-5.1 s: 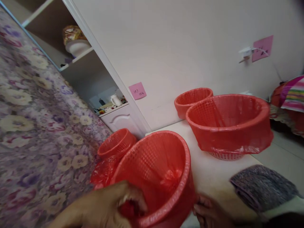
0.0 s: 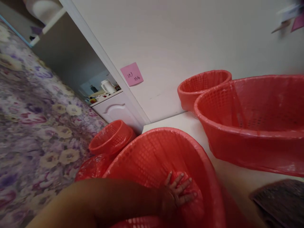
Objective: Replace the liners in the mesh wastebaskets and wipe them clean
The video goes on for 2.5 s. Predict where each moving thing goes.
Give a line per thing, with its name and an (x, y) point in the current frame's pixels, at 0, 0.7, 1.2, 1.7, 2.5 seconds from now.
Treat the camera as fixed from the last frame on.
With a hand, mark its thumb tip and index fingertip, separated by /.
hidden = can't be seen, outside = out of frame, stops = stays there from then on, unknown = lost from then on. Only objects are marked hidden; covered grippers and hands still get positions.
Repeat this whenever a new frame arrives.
red mesh wastebasket with red liner: (166, 181) (164, 194) (160, 213) (155, 206) (147, 197)

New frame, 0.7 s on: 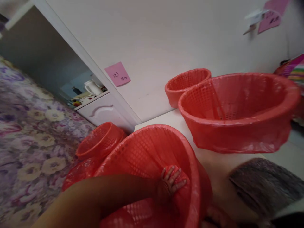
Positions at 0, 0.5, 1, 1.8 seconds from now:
red mesh wastebasket with red liner: (154, 187) (149, 203) (144, 197) (135, 190)

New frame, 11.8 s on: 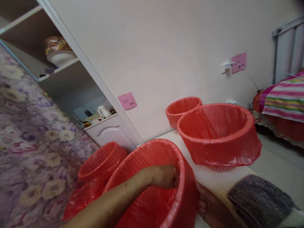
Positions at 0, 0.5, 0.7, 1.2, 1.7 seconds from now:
red mesh wastebasket with red liner: (152, 190) (152, 190) (152, 200) (158, 201) (154, 215)
right hand: (197, 182)/(192, 191) (198, 192)/(197, 197) (201, 194)/(195, 200) (202, 214)/(202, 220) outside

